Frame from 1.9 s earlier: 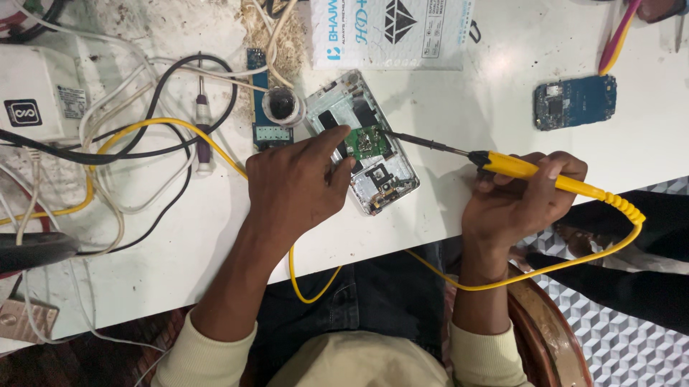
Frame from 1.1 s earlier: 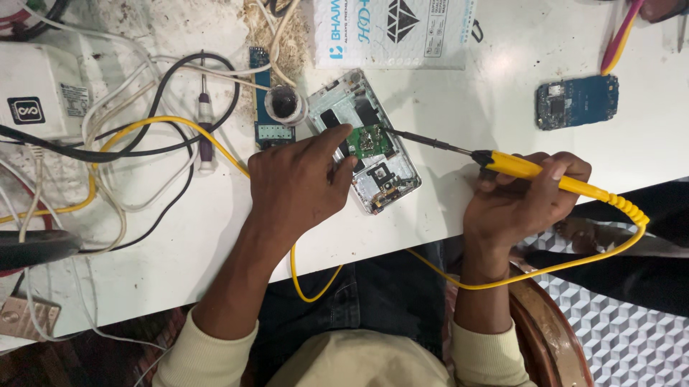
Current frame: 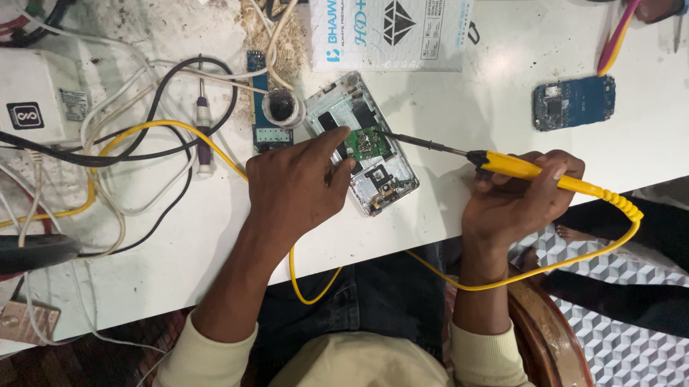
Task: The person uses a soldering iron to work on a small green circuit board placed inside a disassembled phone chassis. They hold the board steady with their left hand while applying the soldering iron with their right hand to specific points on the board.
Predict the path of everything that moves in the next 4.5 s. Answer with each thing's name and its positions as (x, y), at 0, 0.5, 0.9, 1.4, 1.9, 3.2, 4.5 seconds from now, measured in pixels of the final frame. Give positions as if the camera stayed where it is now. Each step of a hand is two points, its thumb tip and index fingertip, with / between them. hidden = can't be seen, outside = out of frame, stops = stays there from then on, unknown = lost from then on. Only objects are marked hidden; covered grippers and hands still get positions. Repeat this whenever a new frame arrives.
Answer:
right hand: (565, 167)/(540, 167) (564, 169)/(539, 168) (564, 168)/(539, 168) (564, 165)/(538, 167) (563, 162)/(538, 166) (555, 169)/(542, 165) (551, 164)/(537, 165)

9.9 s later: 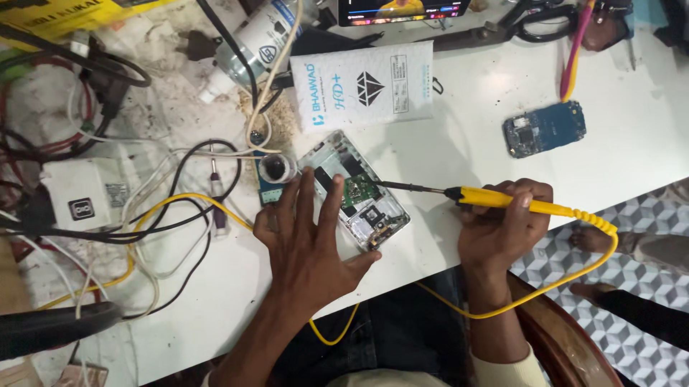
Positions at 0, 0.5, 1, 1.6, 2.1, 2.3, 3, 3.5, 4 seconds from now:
left hand: (377, 257)/(337, 178) (381, 254)/(340, 179) (380, 251)/(342, 180) (372, 231)/(334, 187) (360, 222)/(334, 188) (360, 221)/(334, 188) (366, 223)/(336, 187) (367, 215)/(352, 184) (373, 226)/(344, 170)

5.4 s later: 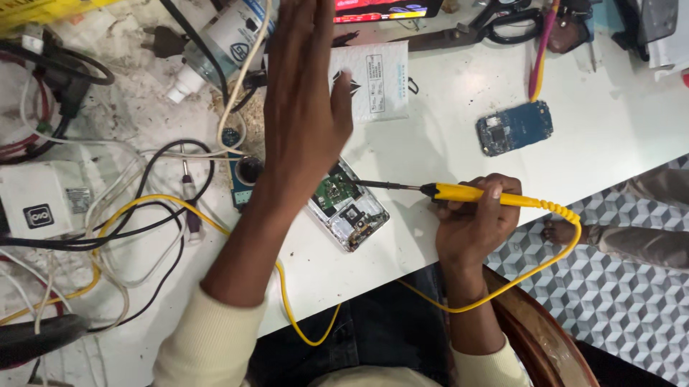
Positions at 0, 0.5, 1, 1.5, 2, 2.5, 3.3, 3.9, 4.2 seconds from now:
smartphone with lit screen: (385, 6) outside outside outside outside stops
small round flux jar: (250, 171) (250, 171) (250, 171) (250, 171) (250, 171) (250, 171) (250, 171) (240, 158) (247, 160)
left hand: (345, 76)/(325, 15) outside outside outside (332, 4)/outside (349, 14)/outside (362, 258)/(328, 189) (359, 262)/(312, 171) (361, 226)/(326, 159)

